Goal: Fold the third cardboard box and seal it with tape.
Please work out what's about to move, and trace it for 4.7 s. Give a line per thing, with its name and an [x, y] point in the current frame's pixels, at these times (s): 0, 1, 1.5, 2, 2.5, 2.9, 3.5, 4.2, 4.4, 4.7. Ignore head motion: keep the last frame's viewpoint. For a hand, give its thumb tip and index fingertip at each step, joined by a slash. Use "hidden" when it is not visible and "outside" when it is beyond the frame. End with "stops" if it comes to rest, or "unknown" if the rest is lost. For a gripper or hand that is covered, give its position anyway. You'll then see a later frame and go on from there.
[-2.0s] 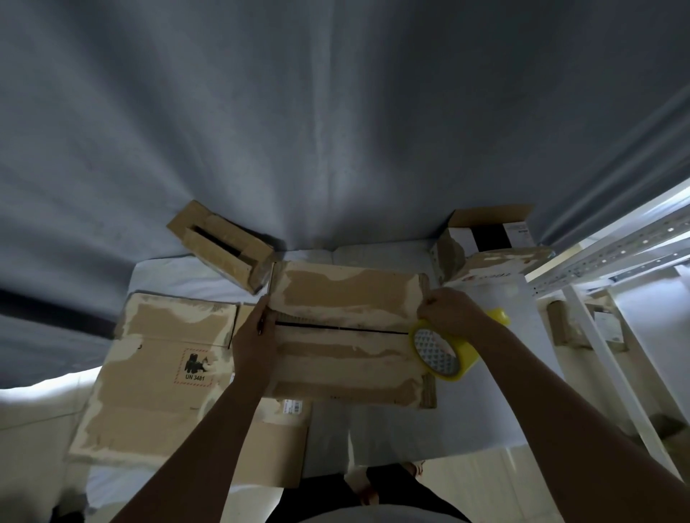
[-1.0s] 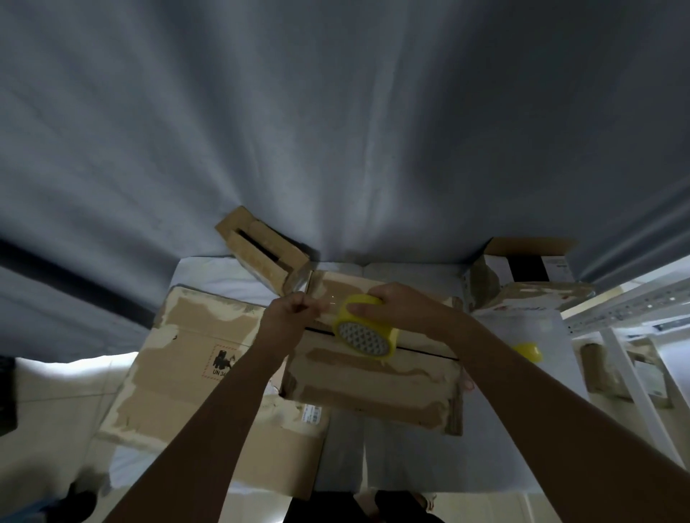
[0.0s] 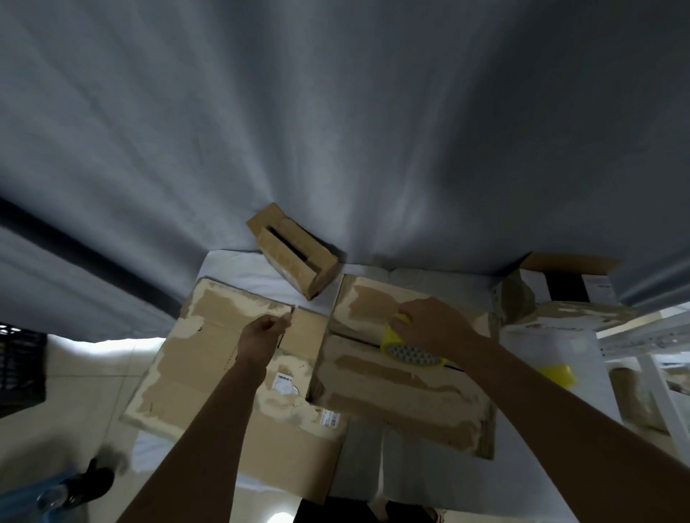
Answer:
worn brown cardboard box: [404, 364] [404, 364] [407, 365] [410, 367] [407, 358] [408, 334] [403, 317] stops
yellow tape roll: [413, 343] [408, 338] [420, 348] [440, 357] [436, 269] stops
left hand: [289, 316]/[289, 329] [319, 348]/[311, 341] [331, 332]/[338, 329] [343, 379]/[321, 364] [341, 378]/[335, 365] [332, 317]/[331, 296] [372, 326]/[347, 292] [400, 343]/[364, 304] [401, 349]/[360, 305] [415, 410]/[395, 336]
right hand: [391, 314]/[397, 307] [392, 321]/[408, 331] [396, 328]/[402, 324] [402, 336]/[403, 332] [450, 301]/[450, 301] [478, 305]/[469, 303] [475, 337]/[476, 316] [469, 313]/[471, 301] [457, 324]/[468, 300] [459, 332]/[480, 306]

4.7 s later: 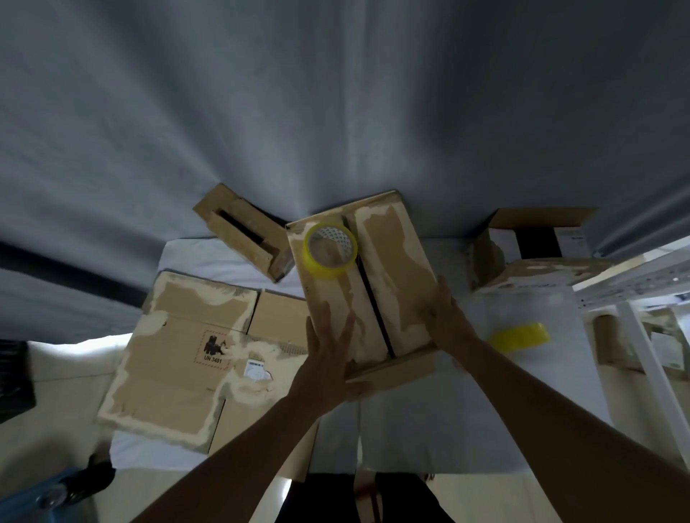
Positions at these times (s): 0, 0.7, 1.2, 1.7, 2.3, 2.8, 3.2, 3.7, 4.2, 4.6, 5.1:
worn brown cardboard box: [362, 287] [362, 289] [361, 290] [368, 285] [373, 285] [368, 282] [364, 283] [368, 281] [370, 278] [367, 276] [372, 271]
yellow tape roll: [330, 249] [330, 249] [330, 249] [330, 249] [330, 249] [330, 249] [330, 249] [330, 249] [321, 232] [314, 220] [353, 245]
left hand: [375, 388]/[350, 314] [371, 367]/[344, 311] [374, 332]/[372, 321] [372, 333]/[389, 315] [400, 359]/[388, 329] [376, 344]/[367, 311] [370, 348]/[363, 319] [378, 358]/[358, 317] [372, 354]/[341, 301] [374, 351]/[337, 298] [378, 343]/[342, 292]
right hand: [418, 303]/[440, 273] [413, 358]/[435, 288] [433, 312]/[433, 302] [381, 339]/[425, 293] [401, 336]/[439, 304] [394, 332]/[426, 309] [389, 359]/[415, 304] [404, 353]/[413, 310] [349, 256]/[353, 236] [345, 232]/[348, 242] [368, 247]/[373, 269]

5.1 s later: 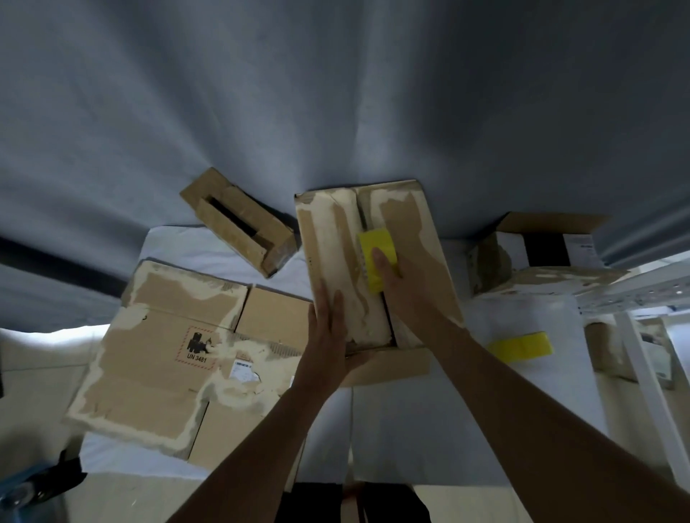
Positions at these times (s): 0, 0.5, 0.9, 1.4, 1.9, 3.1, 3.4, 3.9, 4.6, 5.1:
worn brown cardboard box: [375, 275] [376, 280] [375, 292] [361, 292] stops
yellow tape roll: [378, 259] [375, 293] [395, 331] [377, 314] [365, 310] [373, 376] [364, 400] [363, 404] [362, 385] [363, 379]
left hand: [379, 354]/[341, 295] [376, 356]/[341, 299] [370, 365]/[343, 305] [351, 360]/[318, 298] [350, 354]/[316, 301] [351, 348]/[317, 301] [350, 345]/[318, 298] [348, 347]/[318, 297] [351, 355]/[318, 300] [342, 334]/[314, 287]
right hand: [374, 250]/[379, 274] [369, 286]/[375, 302] [390, 321]/[389, 323] [377, 313]/[373, 313] [380, 300]/[368, 316] [375, 361]/[380, 366] [371, 378]/[368, 392] [362, 392]/[359, 407] [366, 390]/[364, 400] [445, 383]/[446, 373]

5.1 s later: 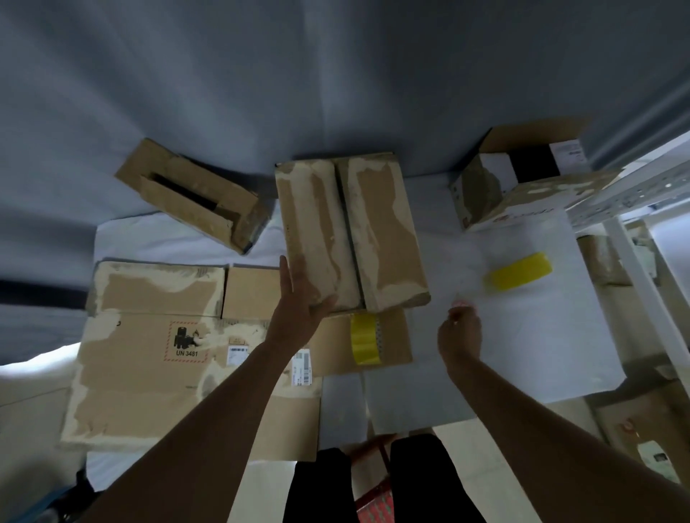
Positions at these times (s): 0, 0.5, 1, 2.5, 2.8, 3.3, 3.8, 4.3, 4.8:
left hand: [335, 296]/[295, 253] [286, 212]/[301, 209] [284, 218]/[286, 214] [313, 223]/[282, 205] [324, 228]/[311, 204] [347, 247]/[348, 224] [351, 298]/[336, 265] [368, 313]/[357, 278] [363, 312]/[360, 278]
right hand: [452, 324]/[450, 314] [394, 229]/[398, 202] [386, 231]/[398, 198] [361, 238]/[357, 216] [362, 236]/[357, 215] [363, 238]/[359, 216] [393, 279]/[423, 250] [419, 286]/[433, 272] [367, 344]/[371, 355]

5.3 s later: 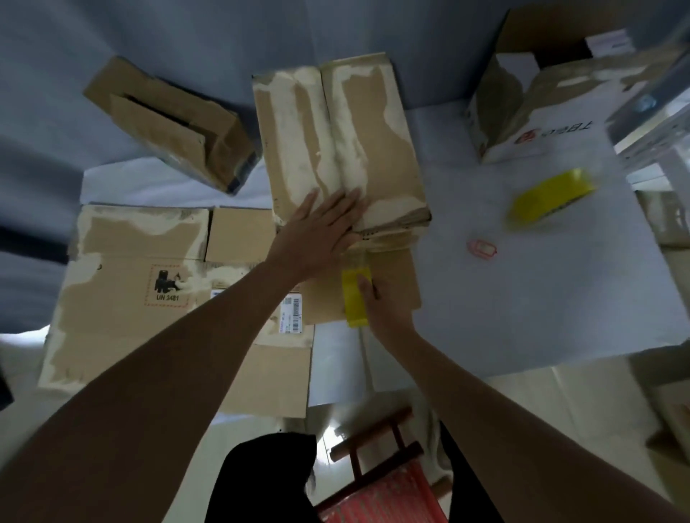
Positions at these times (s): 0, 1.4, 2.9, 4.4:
worn brown cardboard box: [340, 167] [353, 234] [348, 235] [341, 233]
yellow tape roll: [357, 294] [365, 291] [363, 294] [360, 323]
small pink box cutter: [482, 249] hidden [353, 234] hidden
left hand: [355, 233]/[360, 198] [340, 257]/[338, 222] [362, 271]/[366, 266] [356, 290]/[361, 296]
right hand: [355, 273]/[357, 294] [469, 256]/[461, 240] [348, 249]/[351, 239] [384, 256]/[391, 243]

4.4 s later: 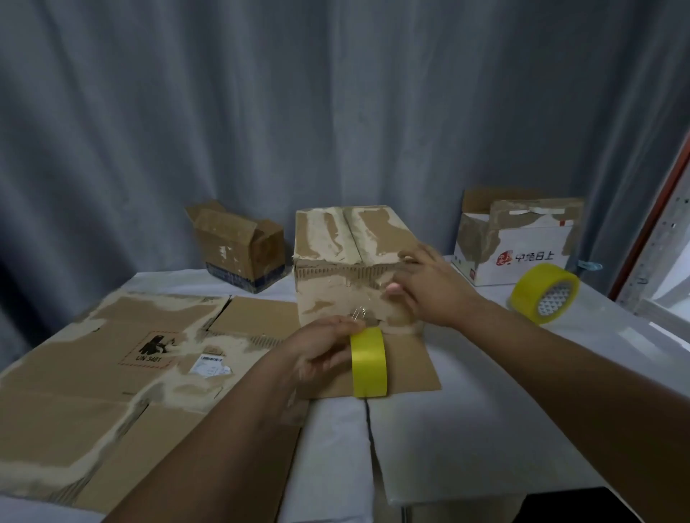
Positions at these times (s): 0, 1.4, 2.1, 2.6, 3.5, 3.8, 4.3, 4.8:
yellow tape roll: [368, 362] [313, 328] [359, 345] [395, 378] [392, 315] [449, 307] [450, 265] [458, 255]
left hand: [364, 326]/[369, 328] [320, 292]/[316, 296] [338, 300]/[341, 304] [337, 313]/[326, 305] [325, 273]/[325, 281] [270, 261]/[273, 269] [279, 262]/[281, 262] [293, 249]/[290, 260]
right hand: [393, 289]/[399, 289] [358, 284]/[356, 258] [357, 302]/[351, 301] [381, 326]/[380, 334] [372, 284]/[383, 298] [429, 275]/[447, 295] [435, 245]/[458, 256] [449, 243]/[465, 248]

